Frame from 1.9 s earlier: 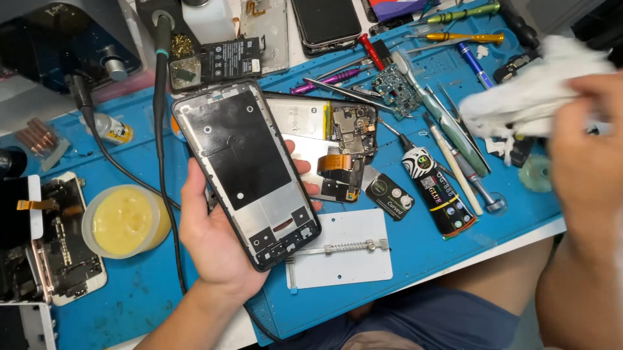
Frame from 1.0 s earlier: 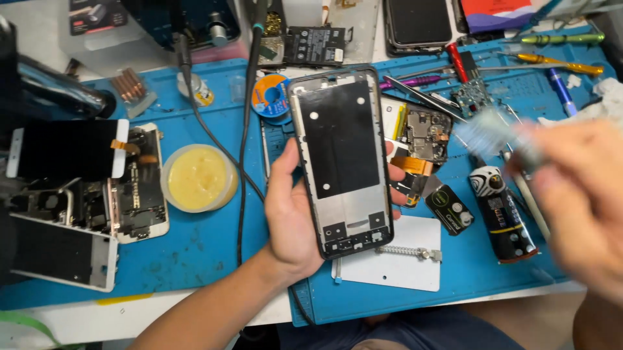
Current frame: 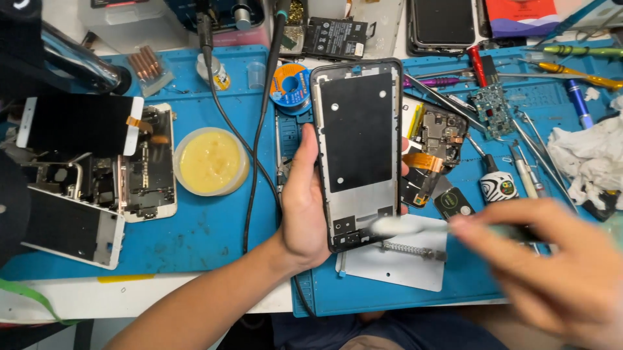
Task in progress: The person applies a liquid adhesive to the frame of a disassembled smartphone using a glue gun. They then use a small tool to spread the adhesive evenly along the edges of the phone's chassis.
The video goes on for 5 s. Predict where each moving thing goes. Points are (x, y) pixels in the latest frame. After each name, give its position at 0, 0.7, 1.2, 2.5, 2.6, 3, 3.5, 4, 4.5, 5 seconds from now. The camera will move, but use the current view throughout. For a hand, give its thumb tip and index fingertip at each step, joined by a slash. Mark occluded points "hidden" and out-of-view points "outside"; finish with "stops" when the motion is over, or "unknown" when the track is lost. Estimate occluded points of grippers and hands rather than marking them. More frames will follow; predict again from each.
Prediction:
black smartphone frame: (357, 154) (339, 146) (340, 142) (341, 141) (353, 149) (375, 172) (390, 174) (391, 175) (382, 166) (373, 164)
grey-green toothbrush: (453, 227) (546, 172) (582, 205) stops
black glue tube with zebra stripes: (500, 191) (500, 191) (500, 191) (443, 131) (451, 133) (461, 170) (456, 179) (456, 181) (454, 164) (445, 159)
small black glue cap: (489, 162) (489, 162) (489, 162) (506, 79) (506, 91) (502, 111) (497, 135) hidden hidden hidden
left hand: (309, 128)/(392, 123) (285, 129)/(379, 120) (281, 119)/(393, 125) (269, 107)/(390, 115) (292, 111)/(404, 118) (315, 125)/(425, 151) (339, 127)/(434, 160) (343, 127)/(434, 160) (335, 120)/(429, 146) (317, 118)/(422, 136)
right hand: (497, 256)/(454, 225) (577, 213)/(552, 173) (517, 186)/(535, 170) (506, 89)/(498, 74) (507, 103)/(499, 85) (505, 122)/(501, 132) (499, 145)/(495, 124) (505, 151)/(508, 144) (480, 177)/(497, 163) (466, 139)/(448, 142)

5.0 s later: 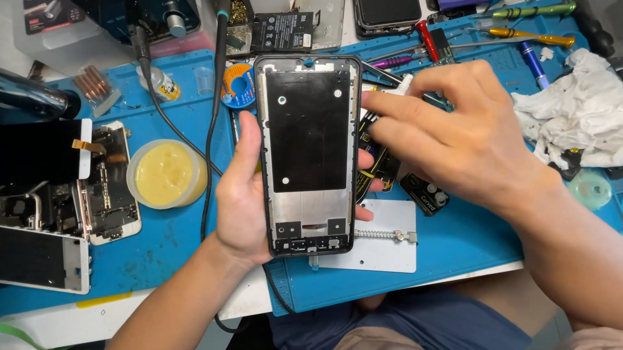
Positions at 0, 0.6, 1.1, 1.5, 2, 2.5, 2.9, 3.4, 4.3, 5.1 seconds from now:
black smartphone frame: (309, 156) (304, 152) (330, 176) (344, 191) (341, 182) stops
black glue tube with zebra stripes: (375, 141) (385, 130) (523, 57) (445, 180) (419, 195) (411, 207) (409, 209) (409, 210) (411, 206) (415, 201)
left hand: (243, 117)/(354, 121) (231, 124)/(353, 122) (269, 126)/(389, 173) (299, 141)/(393, 189) (297, 143)/(374, 170) (296, 141)/(370, 167) (298, 141)/(371, 165) (296, 140)/(370, 165) (296, 141)/(372, 166) (299, 140)/(376, 165)
right hand: (392, 119)/(380, 124) (399, 100)/(368, 113) (494, 110)/(520, 39) (408, 222)/(390, 164) (372, 229)/(365, 183) (363, 242)/(355, 195) (359, 243)/(351, 199) (360, 242)/(351, 201) (370, 245)/(356, 197) (370, 230)/(362, 188)

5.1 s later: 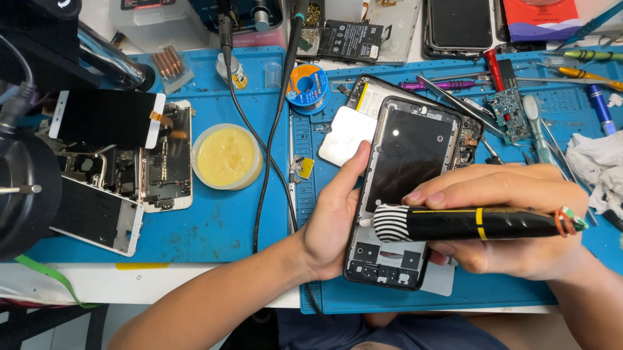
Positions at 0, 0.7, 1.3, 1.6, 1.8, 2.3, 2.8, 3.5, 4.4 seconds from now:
black glue tube with zebra stripes: (474, 223) (475, 220) (478, 216) (481, 211) (484, 209) (491, 203) (500, 198) (512, 190) (512, 184)
left hand: (369, 145)/(443, 181) (371, 146)/(446, 179) (373, 145)/(447, 176) (372, 146)/(445, 183) (371, 144)/(455, 182) (371, 144)/(455, 185) (373, 147)/(454, 198) (375, 149)/(456, 210) (375, 149)/(455, 203)
right hand: (434, 243)/(434, 201) (437, 239)/(437, 200) (440, 236)/(438, 195) (438, 230)/(440, 190) (440, 231)/(440, 189) (439, 216)/(450, 183) (445, 214)/(457, 177) (457, 207)/(472, 163) (455, 202)/(474, 157)

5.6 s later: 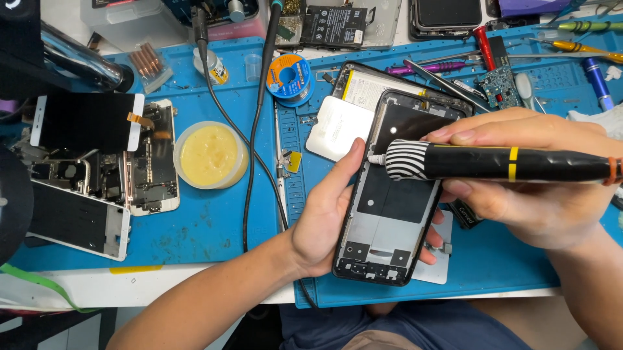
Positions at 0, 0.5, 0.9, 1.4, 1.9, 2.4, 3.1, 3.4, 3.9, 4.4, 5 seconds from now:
black glue tube with zebra stripes: (506, 163) (512, 157) (515, 153) (520, 148) (524, 141) (528, 134) (533, 126) (535, 124) (538, 120) stops
left hand: (359, 140)/(443, 194) (358, 139)/(449, 196) (359, 139)/(453, 197) stops
right hand: (449, 184)/(469, 138) (454, 175)/(472, 133) (456, 171)/(481, 128) (465, 165)/(489, 125) (469, 157)/(501, 117) (475, 150)/(514, 112) (481, 142)/(525, 106) (483, 139)/(526, 102) (485, 135)/(532, 97) (490, 129)/(536, 90) (483, 127)/(533, 96)

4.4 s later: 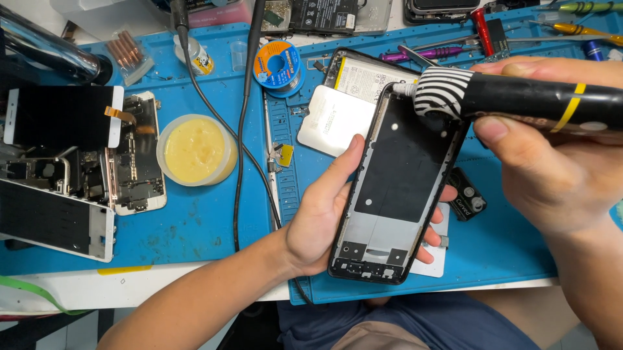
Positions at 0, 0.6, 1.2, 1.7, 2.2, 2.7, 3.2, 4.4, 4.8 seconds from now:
black smartphone frame: (399, 183) (396, 182) (392, 179) (390, 177) (390, 177) (390, 177) (350, 152) (290, 77) (291, 80)
black glue tube with zebra stripes: (543, 104) (539, 107) (536, 113) (540, 110) (544, 100) (548, 74) (562, 46) (476, 100) (472, 117)
left hand: (358, 136)/(452, 188) (356, 133)/(452, 189) (352, 132)/(447, 186) (348, 131)/(446, 183) (348, 129)/(446, 183) (349, 131)/(446, 180) (299, 123)/(397, 128) (235, 96)/(350, 54) (233, 103)/(373, 71)
right hand: (488, 119)/(537, 76) (480, 116)/(534, 82) (476, 119)/(528, 84) (482, 114)/(532, 83) (489, 113)/(537, 73) (520, 96)/(546, 40) (596, 46)/(537, 26) (462, 137)/(430, 103) (438, 162)/(425, 119)

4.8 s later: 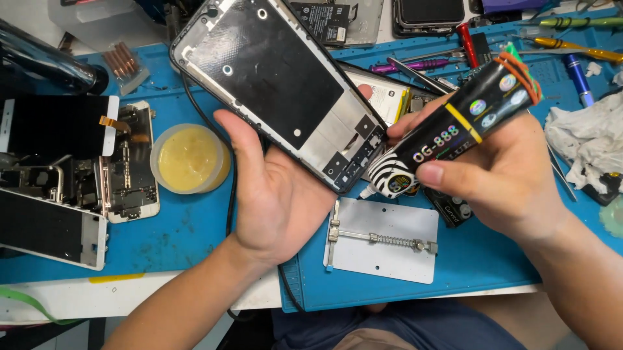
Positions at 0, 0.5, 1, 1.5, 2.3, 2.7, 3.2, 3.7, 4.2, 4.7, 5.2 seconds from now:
black smartphone frame: (280, 92) (291, 93) (304, 99) stops
black glue tube with zebra stripes: (453, 128) (445, 135) (444, 137) (438, 141) (436, 142) (436, 142) (436, 144) (436, 147) (436, 149) (435, 152) (435, 155)
left hand: (225, 114)/(359, 83) (232, 110)/(364, 89) (251, 115)/(374, 97) stops
right hand: (422, 170)/(409, 129) (408, 173)/(406, 129) (406, 175)/(411, 130) (402, 177)/(407, 131) (401, 178)/(408, 133) (402, 178)/(407, 134) (403, 178)/(408, 136) (402, 180)/(406, 142) (400, 182)/(404, 145) (402, 185)/(405, 146) (400, 188)/(404, 152)

